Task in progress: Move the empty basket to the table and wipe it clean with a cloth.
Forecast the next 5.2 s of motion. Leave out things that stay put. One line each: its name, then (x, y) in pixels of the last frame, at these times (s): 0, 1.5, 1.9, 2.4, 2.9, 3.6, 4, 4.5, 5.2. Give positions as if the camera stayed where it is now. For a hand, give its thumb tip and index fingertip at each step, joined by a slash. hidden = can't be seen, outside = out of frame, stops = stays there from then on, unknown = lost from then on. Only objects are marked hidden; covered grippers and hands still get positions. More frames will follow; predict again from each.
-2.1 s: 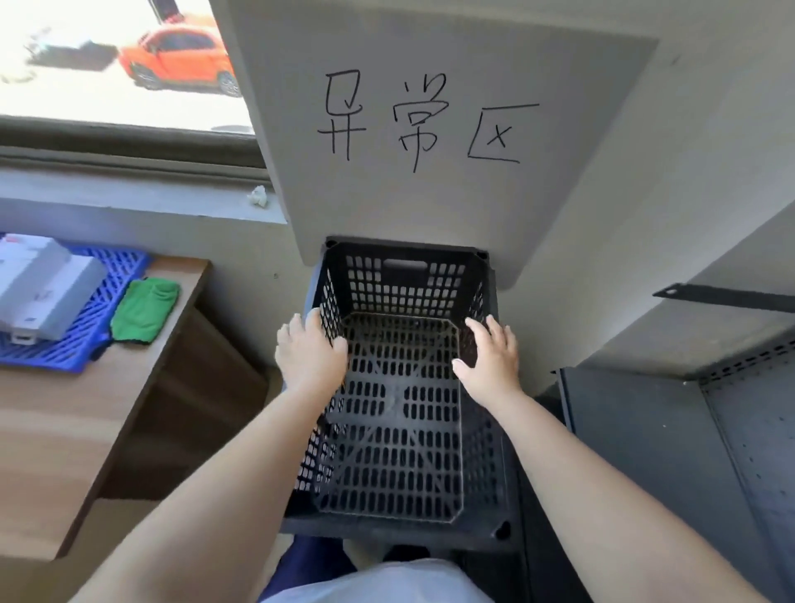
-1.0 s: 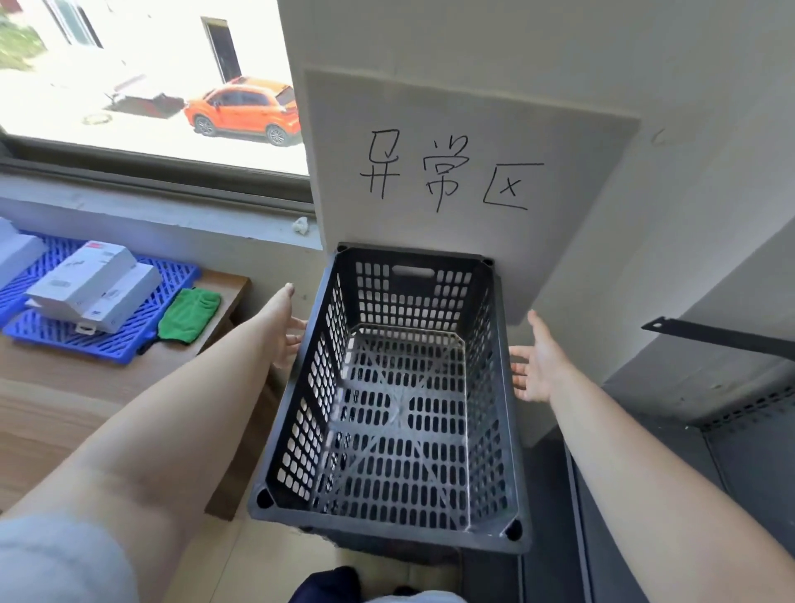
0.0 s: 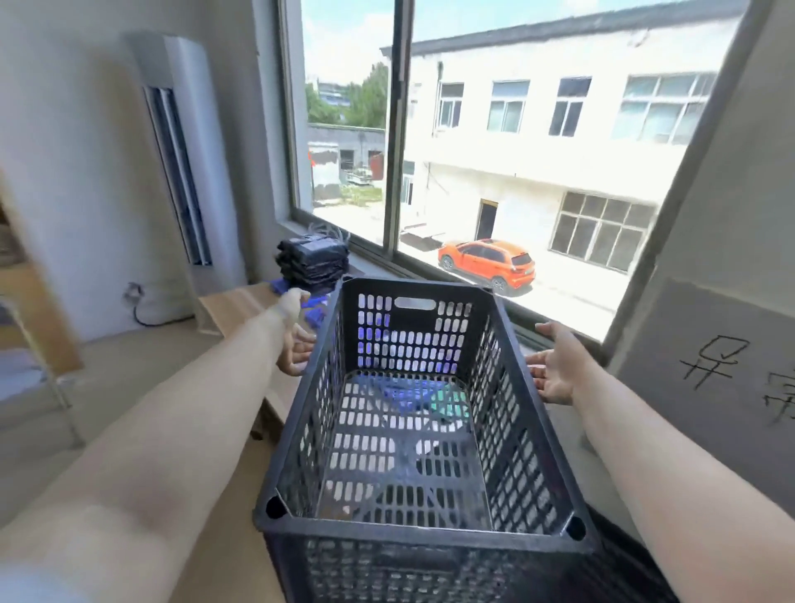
black plastic basket: (416, 429) (263, 330) (264, 326) (275, 324) (272, 327) (276, 320) stops
green and grey cloth: (447, 403) (447, 403) (447, 403) (447, 403) (447, 403) (447, 403) (447, 403) (447, 403) (457, 382)
left hand: (319, 297)/(327, 342) (174, 259)/(189, 284) (174, 254)/(191, 277) (189, 250)/(189, 268) (268, 261)/(269, 250) (380, 326)/(392, 316) (410, 383)/(421, 369) (426, 409)/(436, 397) (453, 353)/(453, 355)
right hand: (530, 327)/(513, 362) (307, 245)/(301, 270) (299, 241)/(294, 263) (288, 254)/(297, 255) (290, 271)/(294, 251) (389, 338)/(408, 325) (424, 388)/(445, 376) (433, 418)/(444, 410) (477, 379)/(478, 375)

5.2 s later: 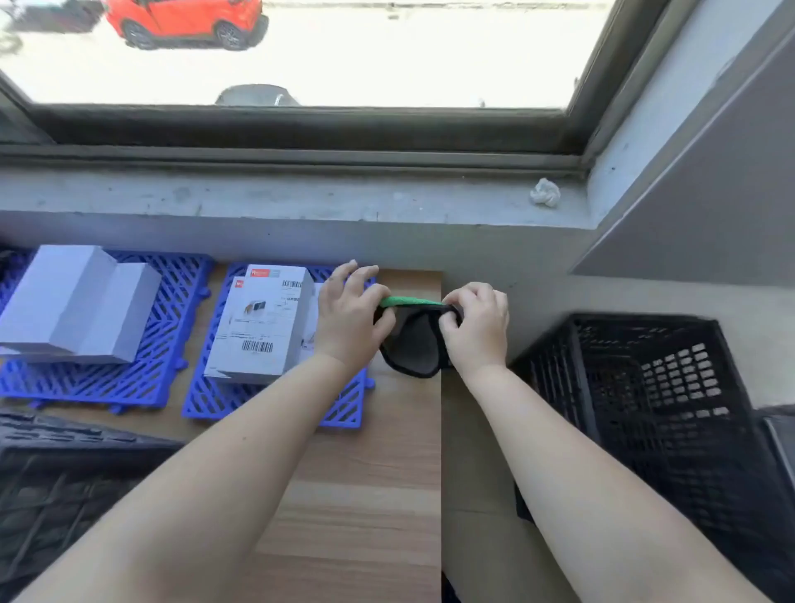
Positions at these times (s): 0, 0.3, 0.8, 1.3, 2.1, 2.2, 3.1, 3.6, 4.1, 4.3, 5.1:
green and grey cloth: (415, 336) (381, 300) (197, 287) outside outside outside outside outside outside outside outside
left hand: (386, 307)/(380, 302) (340, 239)/(333, 236) (5, 214)/(8, 200) outside outside outside outside outside outside outside outside
right hand: (452, 318)/(446, 308) (462, 271)/(458, 259) (251, 237)/(235, 225) outside outside outside outside outside outside outside outside

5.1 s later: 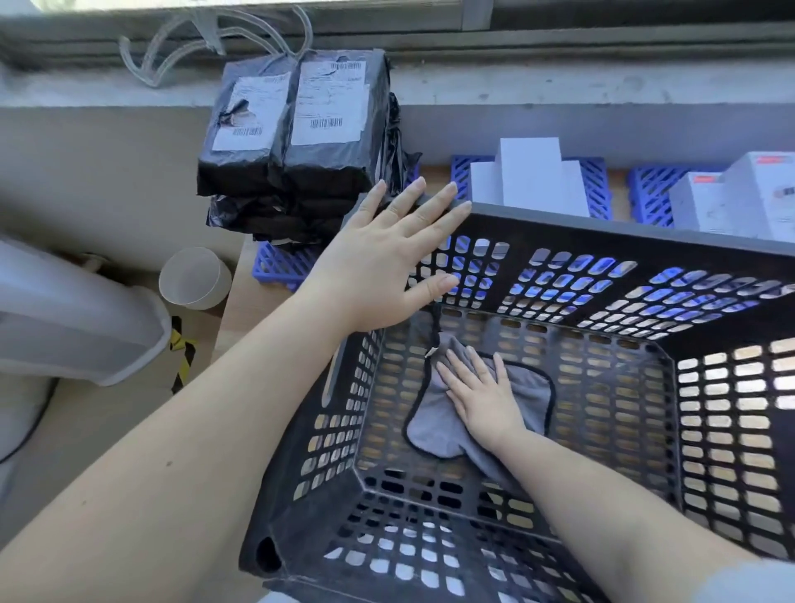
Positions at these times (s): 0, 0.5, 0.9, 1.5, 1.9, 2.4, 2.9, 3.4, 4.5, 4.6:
green and grey cloth: (479, 405) (453, 373) (456, 373) (434, 398) (435, 401) (429, 437) (446, 425) (440, 415) (558, 378) (604, 384)
left hand: (455, 272)/(464, 199) (454, 277)/(463, 201) (455, 277)/(462, 200) (456, 283)/(463, 201) (454, 281)/(463, 199) (457, 284)/(466, 200) (459, 285)/(467, 199) (457, 283)/(465, 200) (646, 273)/(662, 203) (647, 272)/(663, 203)
right hand: (448, 395)/(441, 375) (392, 368)/(388, 322) (411, 363)/(408, 341) (409, 434)/(386, 419) (399, 425)/(382, 410) (425, 475)/(389, 480) (448, 490)/(413, 431) (434, 429)/(427, 394) (567, 385)/(563, 364) (603, 389)/(604, 369)

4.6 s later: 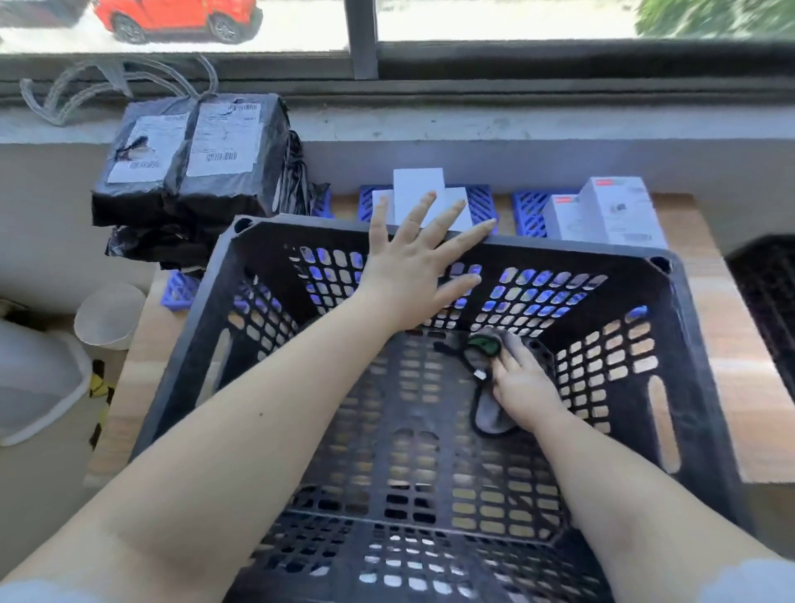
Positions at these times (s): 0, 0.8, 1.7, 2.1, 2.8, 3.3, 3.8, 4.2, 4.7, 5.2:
green and grey cloth: (503, 382) (506, 389) (507, 402) (503, 392) (521, 473) (512, 449) (507, 468) (434, 422) (463, 396) (599, 351)
left hand: (478, 271)/(485, 215) (480, 275)/(487, 217) (511, 401)/(531, 360) (546, 425)/(566, 371) (529, 532)/(560, 529) (530, 490)/(547, 467) (501, 526)/(537, 538) (408, 442)/(436, 447) (494, 431)/(525, 418) (675, 317)/(649, 259)
right hand: (498, 386)/(503, 369) (476, 386)/(501, 356) (630, 382)/(638, 299) (646, 374)/(651, 308) (652, 375)/(650, 314) (649, 370)/(649, 320) (639, 378)/(651, 322) (645, 378)/(654, 326) (649, 372)/(662, 316) (707, 357)/(705, 319)

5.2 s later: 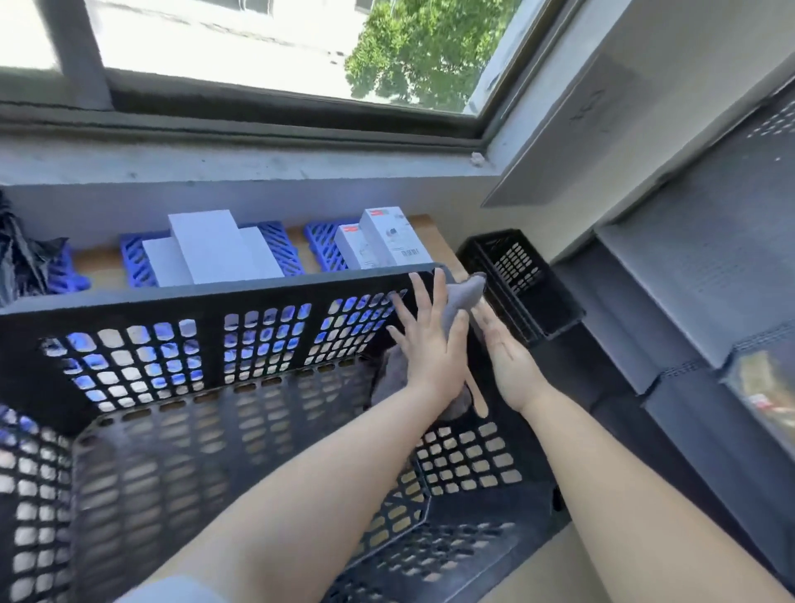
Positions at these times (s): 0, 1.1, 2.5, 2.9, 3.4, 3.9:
green and grey cloth: (426, 348) (414, 360) (466, 386) (427, 399) (459, 418) (477, 431)
left hand: (462, 310)/(434, 272) (439, 343)/(406, 325) (510, 414)/(486, 368) (454, 399)/(431, 379) (525, 450)/(501, 412) (556, 482)/(528, 427)
right hand: (481, 329)/(472, 305) (470, 328)/(463, 298) (523, 369)/(498, 388) (523, 369)/(505, 374) (540, 363)/(487, 376) (546, 361)/(483, 384)

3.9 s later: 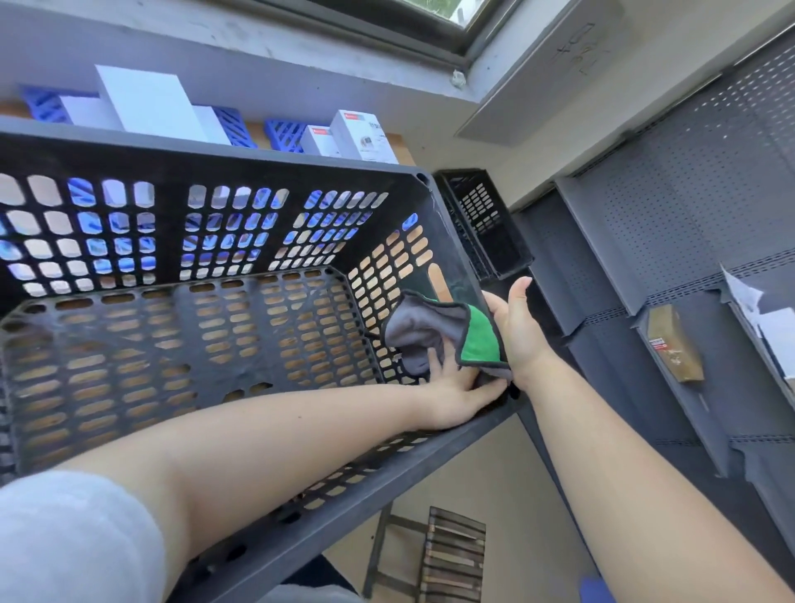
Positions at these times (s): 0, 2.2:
green and grey cloth: (445, 337) (366, 212)
left hand: (512, 379)/(489, 337) (351, 166)/(382, 139)
right hand: (520, 272)/(454, 295) (395, 159)/(353, 167)

